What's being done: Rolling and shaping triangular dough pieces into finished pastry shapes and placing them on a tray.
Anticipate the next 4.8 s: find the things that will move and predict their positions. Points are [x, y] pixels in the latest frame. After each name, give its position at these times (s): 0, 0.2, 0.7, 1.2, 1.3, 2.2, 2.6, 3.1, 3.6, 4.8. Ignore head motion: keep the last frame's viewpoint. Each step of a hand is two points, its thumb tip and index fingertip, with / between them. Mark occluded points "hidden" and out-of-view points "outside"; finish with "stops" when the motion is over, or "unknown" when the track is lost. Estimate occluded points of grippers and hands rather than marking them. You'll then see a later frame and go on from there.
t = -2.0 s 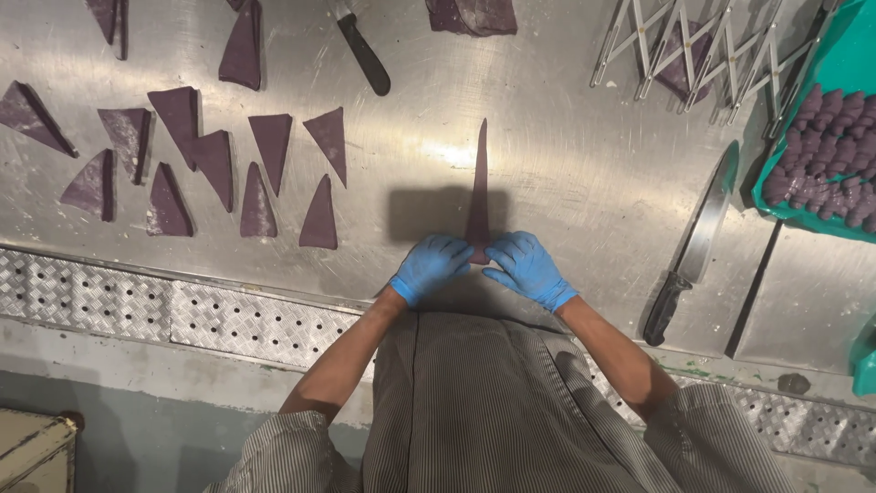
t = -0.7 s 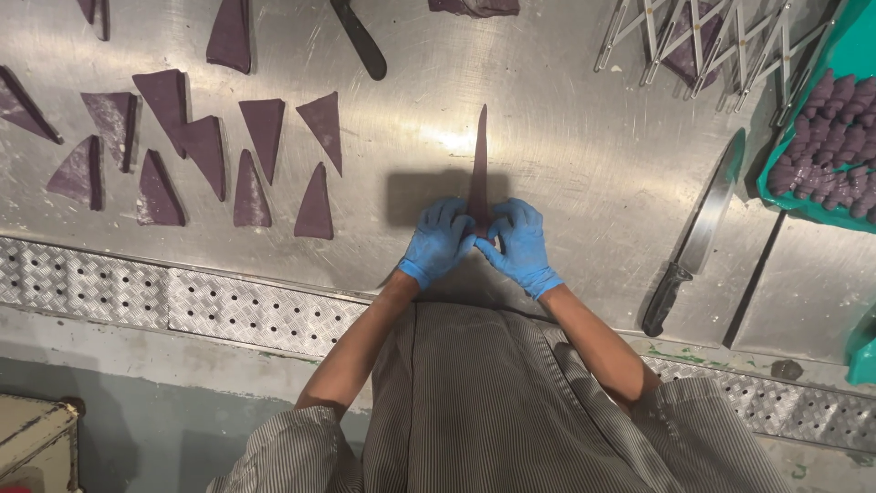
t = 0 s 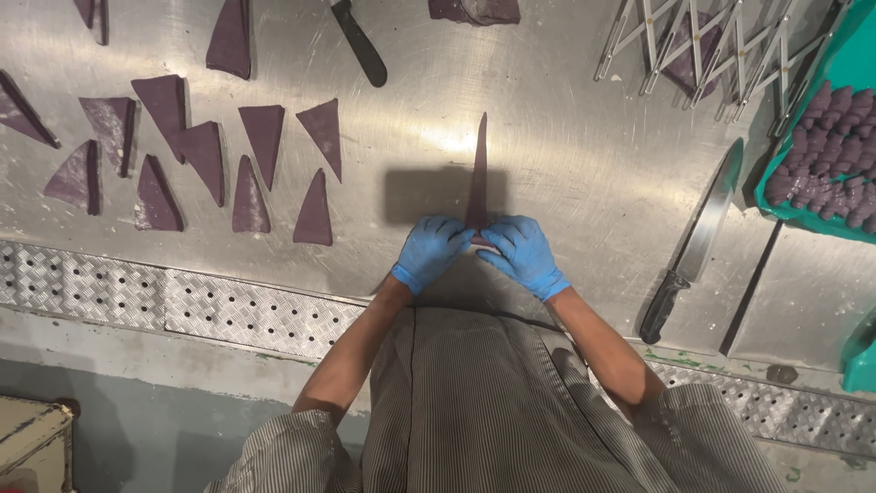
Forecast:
purple dough piece: [478, 205] [479, 202] [486, 196] [486, 187] [487, 187] [514, 187] [522, 209] [527, 221] [547, 234] [846, 227]
left hand: [465, 245]/[472, 232] [469, 246]/[472, 226] [476, 228]/[479, 208] [481, 217]/[484, 192] [482, 216]/[485, 185] [500, 187]/[518, 177] [510, 214]/[528, 192] [512, 230]/[530, 203] [531, 239]/[552, 215] [807, 236]/[812, 207]
right hand: [481, 249]/[484, 232] [486, 244]/[485, 229] [487, 230]/[492, 208] [488, 217]/[490, 194] [487, 216]/[491, 194] [517, 204]/[506, 151] [523, 224]/[523, 159] [537, 233]/[542, 168] [555, 240]/[568, 182] [822, 230]/[819, 190]

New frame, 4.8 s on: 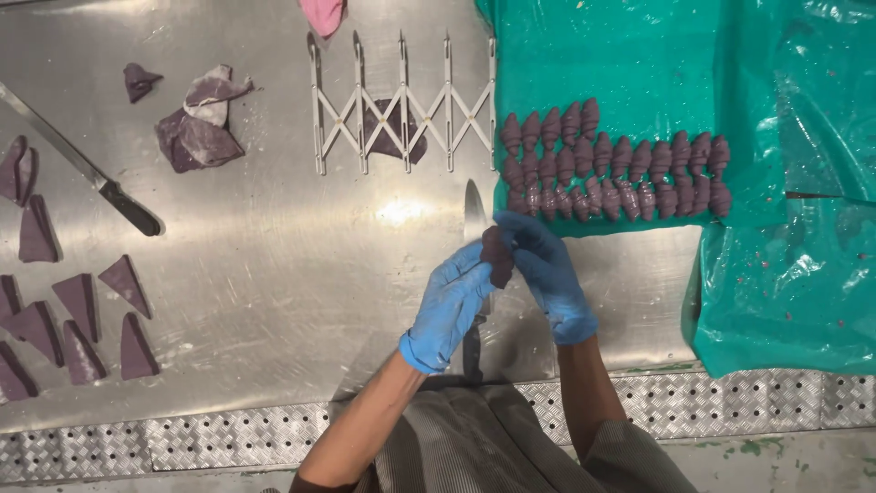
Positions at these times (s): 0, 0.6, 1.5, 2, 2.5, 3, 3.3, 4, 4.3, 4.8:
purple dough piece: [497, 256] [617, 128] [600, 107] hidden hidden hidden hidden hidden hidden hidden
purple dough piece: [125, 282] [125, 282] [129, 296] [169, 286] [245, 332] [300, 329] [295, 316] [291, 285] [290, 287] [295, 308]
left hand: [485, 270]/[493, 237] [439, 223]/[435, 208] [150, 308]/[127, 292] [165, 279]/[159, 271] [249, 345]/[249, 322] [320, 382]/[319, 366] [339, 371]/[318, 332] [343, 372]/[322, 331] [342, 370]/[320, 328] [288, 345]/[294, 328]
right hand: [510, 256]/[505, 216] [614, 132]/[613, 143] [583, 162]/[588, 162] [357, 315]/[360, 301] [265, 330]/[251, 325] [303, 311]/[300, 310] [297, 308]/[296, 308] [275, 204]/[274, 211] [265, 179]/[267, 186] [330, 348]/[322, 330]

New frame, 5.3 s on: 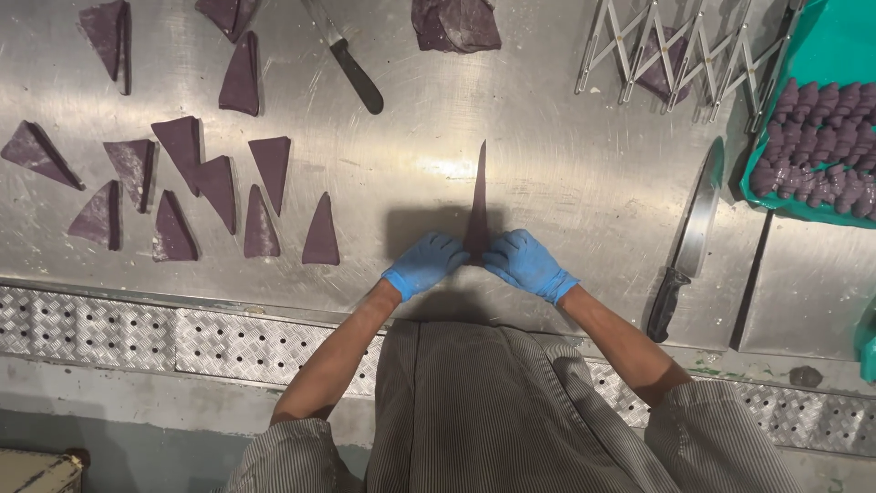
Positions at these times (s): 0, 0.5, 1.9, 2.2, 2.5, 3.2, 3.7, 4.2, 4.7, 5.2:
purple dough piece: [478, 226] [475, 226] [475, 222] [477, 222] [476, 219] [480, 215] [488, 208] [500, 211] [511, 223] [514, 229]
left hand: [451, 263]/[464, 253] [468, 259]/[468, 247] [463, 256]/[468, 242] [465, 257]/[466, 240] [465, 253]/[466, 236] [476, 241]/[478, 218] [485, 212]/[488, 189] [494, 229]/[503, 212] [505, 238]/[521, 218] [507, 241]/[521, 218]
right hand: [490, 270]/[487, 258] [483, 264]/[485, 256] [479, 260]/[479, 243] [479, 257]/[480, 238] [481, 254]/[481, 232] [481, 240]/[485, 218] [488, 224]/[512, 170] [509, 229]/[503, 180] [520, 238]/[516, 190] [526, 233]/[526, 186]

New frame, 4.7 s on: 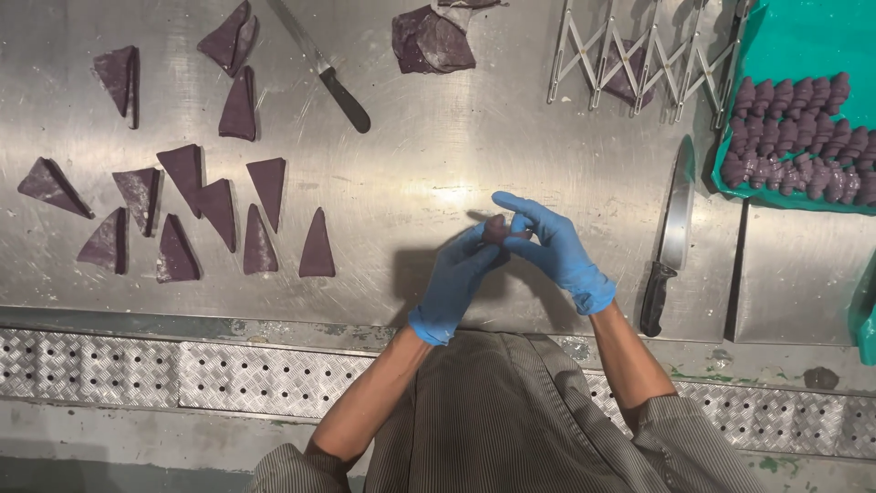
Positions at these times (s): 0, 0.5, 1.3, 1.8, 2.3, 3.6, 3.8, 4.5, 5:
purple dough piece: [497, 231] [497, 236] [553, 229] [792, 179] outside hidden hidden hidden [796, 101]
purple dough piece: [316, 249] [316, 249] [316, 249] [316, 249] [316, 249] [339, 241] [351, 260] [408, 251] [406, 231]
flat purple dough triangle: hidden hidden hidden hidden hidden hidden hidden [426, 255] [545, 208]
left hand: [492, 246]/[506, 226] [493, 249]/[505, 226] [523, 246]/[534, 219] [673, 198]/[670, 172] [571, 200]/[564, 188] [359, 257]/[349, 254] [368, 252]/[370, 242] [411, 258]/[420, 248] [388, 241]/[404, 232]
right hand: [507, 245]/[500, 199] [513, 240]/[509, 194] [546, 241]/[550, 196] [671, 219]/[661, 200] [851, 102]/[858, 105] [427, 270]/[427, 248] [353, 282]/[355, 248] [433, 254]/[429, 241] [567, 213]/[558, 209]

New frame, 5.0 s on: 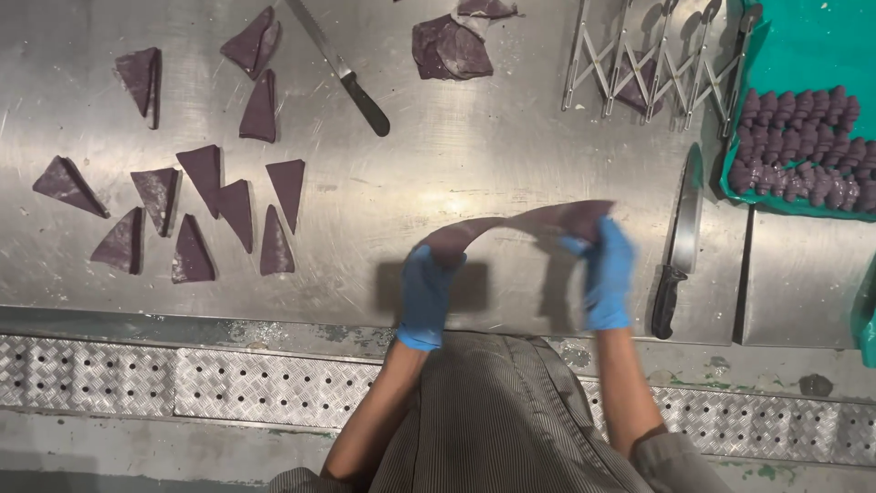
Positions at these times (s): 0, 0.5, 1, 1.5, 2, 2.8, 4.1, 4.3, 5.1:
purple dough piece: [452, 238] [468, 262] [460, 267] [456, 250] [455, 221] [458, 246] [450, 249] [453, 248] [450, 241]
left hand: [424, 250]/[440, 241] [439, 264]/[450, 256] [451, 304]/[454, 296] [491, 320]/[467, 276] [495, 317]/[474, 276] [450, 294]/[447, 269] [444, 298]/[447, 285] [452, 292]/[446, 287] [447, 282]/[447, 270]
right hand: [602, 222]/[592, 219] [502, 271]/[494, 275] [461, 245]/[450, 247] [451, 237]/[442, 241] [449, 135]/[440, 145] [473, 298]/[475, 269] [466, 299]/[466, 281] [462, 296]/[469, 284] [463, 282]/[459, 268]

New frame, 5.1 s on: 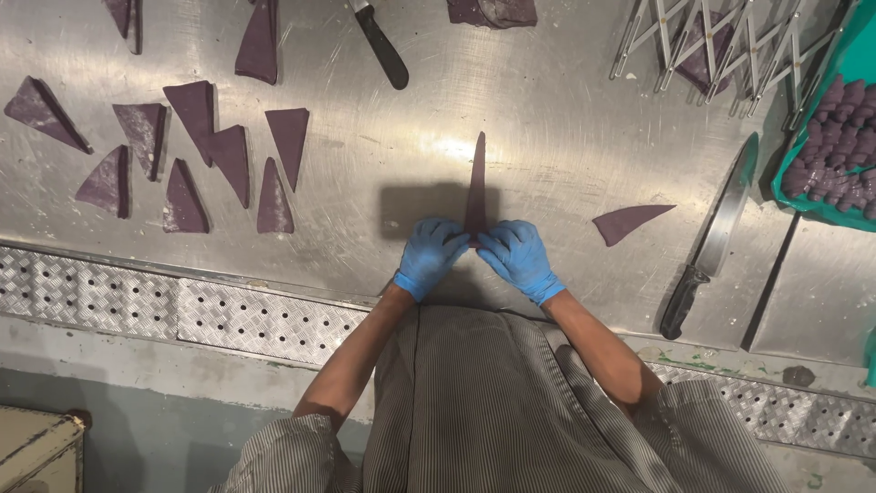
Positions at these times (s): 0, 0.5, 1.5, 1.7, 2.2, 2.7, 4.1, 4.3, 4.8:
purple dough piece: [475, 208] [476, 206] [481, 190] [482, 186] [485, 200] [498, 222] [538, 223] [600, 220] [853, 191]
left hand: [465, 250]/[467, 237] [470, 246]/[470, 224] [480, 230]/[492, 195] [478, 200]/[481, 176] [479, 216]/[487, 195] [488, 235]/[500, 215] [531, 238]/[550, 214] [587, 224]/[609, 202] [627, 197]/[611, 156]
right hand: [481, 252]/[480, 237] [479, 244]/[479, 228] [484, 224]/[492, 211] [484, 211]/[496, 160] [494, 217]/[487, 170] [508, 231]/[501, 188] [552, 232]/[551, 192] [611, 226]/[607, 187] [859, 182]/[851, 181]

